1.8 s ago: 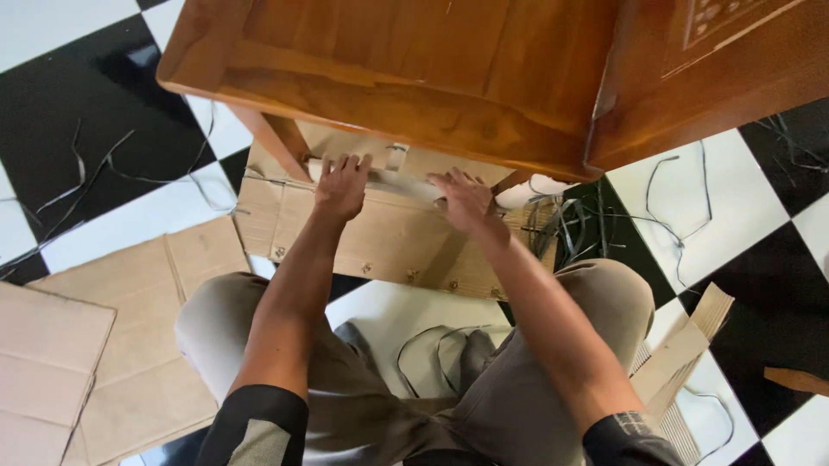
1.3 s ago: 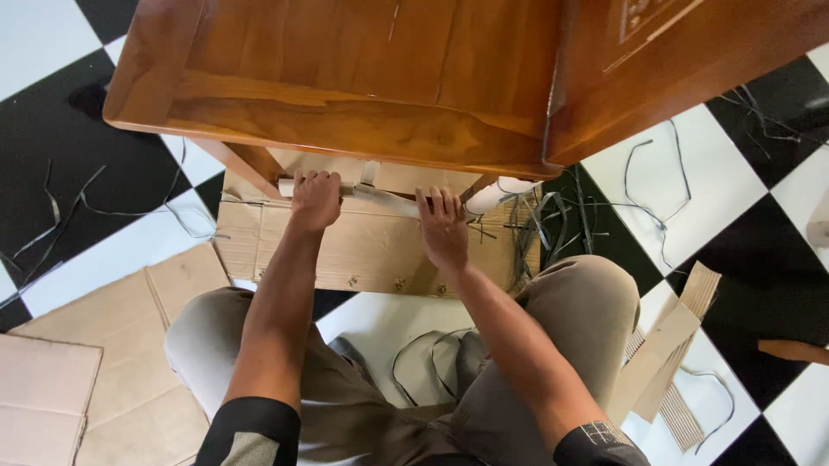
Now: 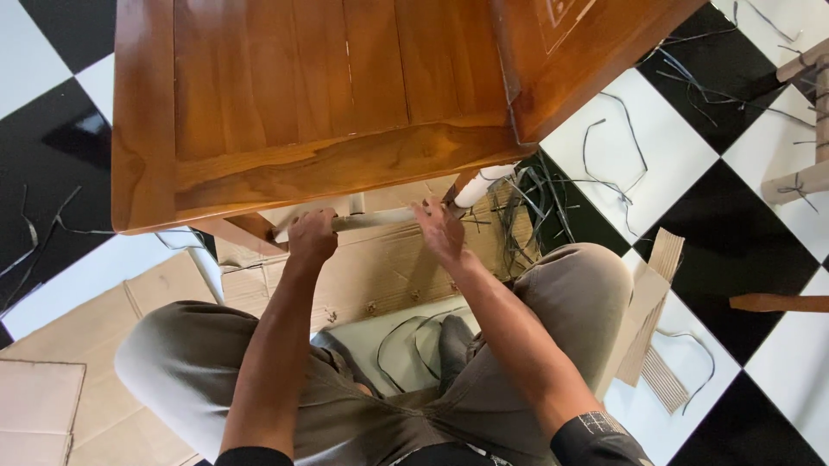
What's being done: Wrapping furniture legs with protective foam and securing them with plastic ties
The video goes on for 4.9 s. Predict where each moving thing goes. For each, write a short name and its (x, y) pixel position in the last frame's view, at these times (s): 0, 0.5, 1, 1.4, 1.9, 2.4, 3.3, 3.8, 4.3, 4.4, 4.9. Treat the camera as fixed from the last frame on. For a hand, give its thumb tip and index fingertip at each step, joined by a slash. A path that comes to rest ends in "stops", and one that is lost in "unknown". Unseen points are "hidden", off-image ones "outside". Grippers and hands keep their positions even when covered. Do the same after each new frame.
long beige cardboard wrapping strip: (365, 219) (366, 220) (369, 220) (371, 222) (355, 227) (348, 224) (342, 223) (342, 227) (353, 221) (353, 222) (358, 234)
left hand: (334, 233)/(331, 225) (332, 236)/(333, 222) (332, 238)/(335, 218) (356, 240)/(362, 199) (382, 225)/(385, 212) (398, 223)/(407, 198) (398, 222)/(401, 211) (402, 228)/(401, 214) (430, 221)/(413, 205) (434, 222)/(416, 200) (450, 226)/(439, 205)
right hand: (418, 216)/(414, 207) (422, 211)/(422, 199) (425, 219)/(423, 199) (419, 218)/(416, 208) (419, 221)/(413, 210) (412, 239)/(415, 209) (431, 256)/(439, 237) (476, 266)/(486, 252) (479, 259)/(488, 253) (486, 254)/(495, 247) (531, 235)/(536, 223)

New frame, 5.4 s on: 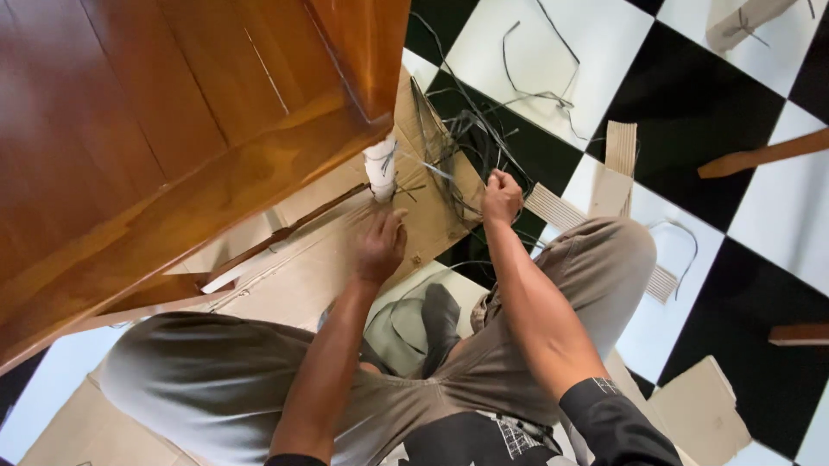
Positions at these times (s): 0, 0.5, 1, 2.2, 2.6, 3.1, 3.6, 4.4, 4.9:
thin dark plastic tie: (497, 168) (419, 236) (405, 247) (385, 250) (380, 245) (392, 237) (375, 263) (366, 259) (364, 267)
left hand: (401, 226)/(400, 223) (415, 218)/(422, 229) (401, 222)/(401, 229) (351, 195)/(346, 181) (360, 209)/(342, 195) (360, 216)/(341, 206) (354, 224)/(345, 213) (254, 262)/(260, 260) (232, 276)/(242, 272)
right hand: (493, 178)/(494, 172) (417, 229)/(417, 223) (401, 261)/(401, 253) (390, 249)/(390, 257) (382, 246)/(386, 246) (381, 210)/(385, 225) (362, 196)/(367, 216) stops

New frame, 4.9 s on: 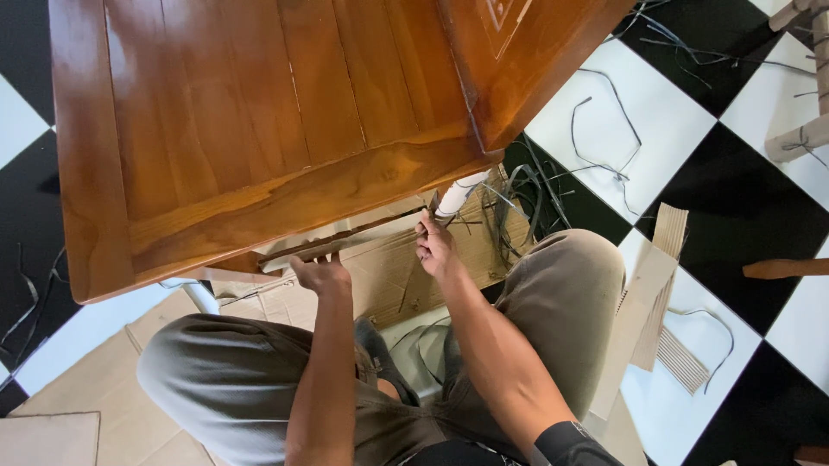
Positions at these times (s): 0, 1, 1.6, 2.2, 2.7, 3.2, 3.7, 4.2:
left hand: (291, 253)/(298, 251) (387, 238)/(374, 220) (402, 241)/(395, 227) (409, 233)/(398, 227) (409, 231)/(397, 236) (414, 220)/(399, 231) (417, 213)/(394, 228) (415, 213)/(397, 224)
right hand: (425, 208)/(423, 225) (420, 208)/(418, 226) (418, 222)/(416, 238) (412, 265)/(412, 265) (408, 255)/(406, 257) (423, 242)/(419, 244) (423, 241)/(420, 244) (425, 228)/(422, 236)

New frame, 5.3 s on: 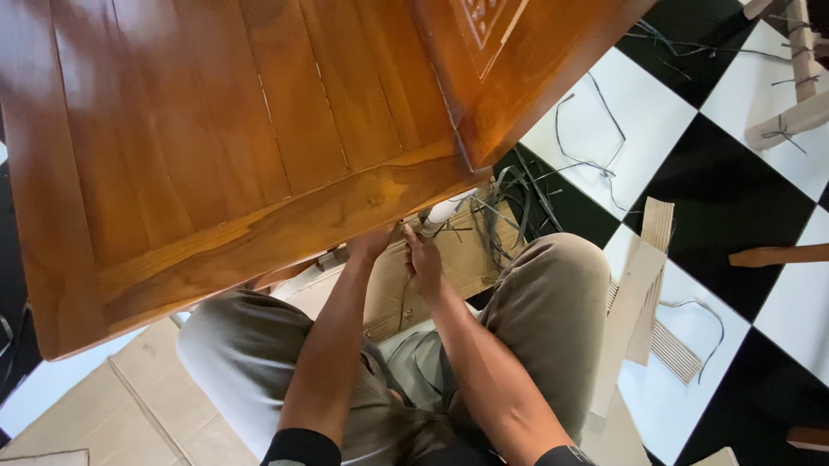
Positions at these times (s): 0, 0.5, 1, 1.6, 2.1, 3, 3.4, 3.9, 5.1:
thin dark plastic tie: (408, 278) (409, 279) (411, 239) (402, 224) (402, 230) (402, 239) (398, 244) (401, 242) (400, 223)
left hand: (405, 225)/(396, 218) (391, 229)/(404, 214) (398, 222)/(393, 220) (402, 221)/(398, 215) (404, 238)/(399, 234) (401, 228)/(380, 239) (401, 228)/(385, 234) (399, 230)/(390, 228) (396, 219)/(394, 219)
right hand: (406, 227)/(406, 240) (406, 224)/(403, 241) (409, 235)/(410, 240) (407, 207)/(407, 214) (397, 188)/(397, 183) (406, 253)/(415, 238) (401, 248)/(409, 241) (402, 239)/(407, 234) (407, 237)/(407, 234)

